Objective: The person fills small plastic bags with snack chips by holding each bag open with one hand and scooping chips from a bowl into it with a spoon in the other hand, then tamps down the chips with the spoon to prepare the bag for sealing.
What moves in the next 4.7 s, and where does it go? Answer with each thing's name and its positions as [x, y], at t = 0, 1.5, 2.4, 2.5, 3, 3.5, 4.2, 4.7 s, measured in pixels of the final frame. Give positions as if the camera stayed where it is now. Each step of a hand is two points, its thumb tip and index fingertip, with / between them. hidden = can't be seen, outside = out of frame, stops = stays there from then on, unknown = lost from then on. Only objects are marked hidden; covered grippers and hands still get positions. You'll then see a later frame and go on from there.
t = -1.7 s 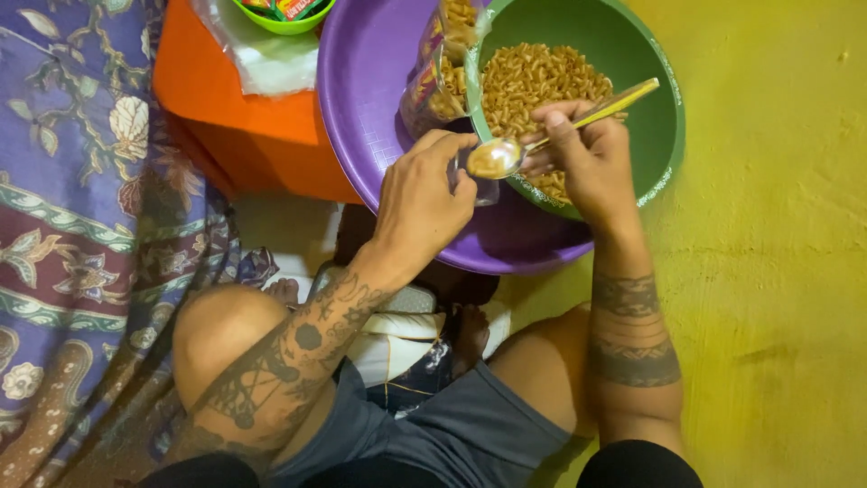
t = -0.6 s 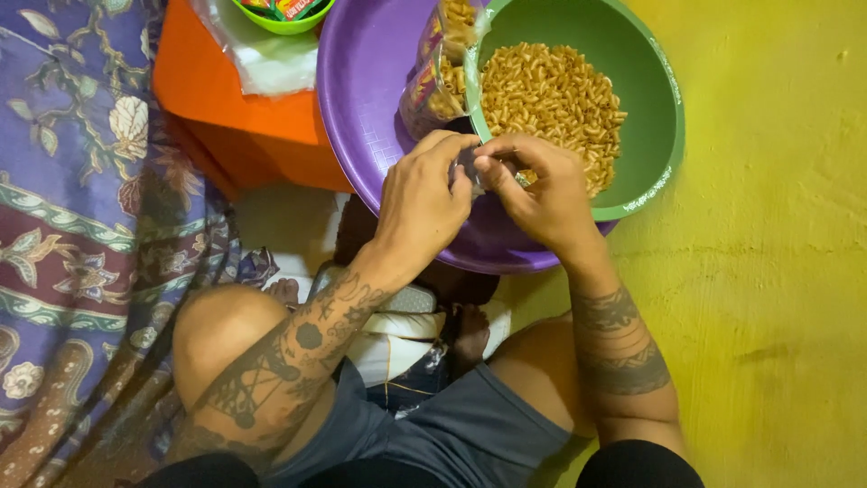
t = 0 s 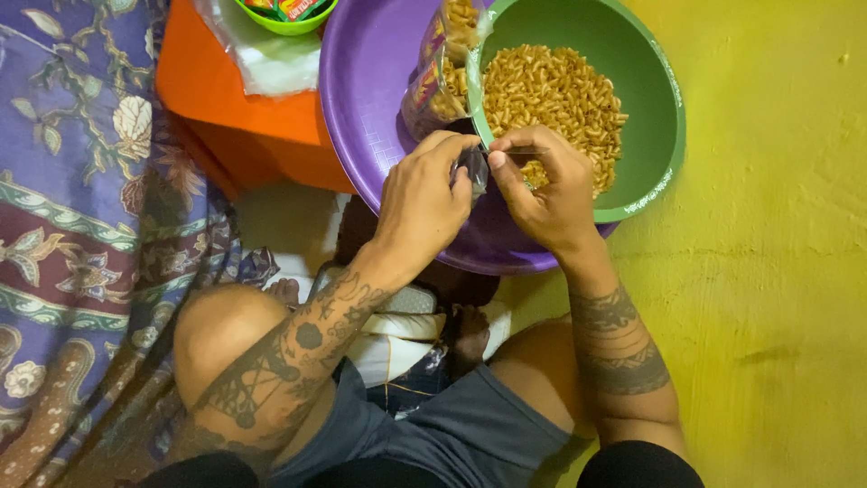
right hand: [492, 152]/[495, 147] [479, 170]/[478, 163] [476, 168]/[474, 163] [480, 167]/[476, 162] [481, 169]/[479, 161] [487, 164]/[486, 156] [481, 180]/[475, 171] [491, 175]/[480, 170]

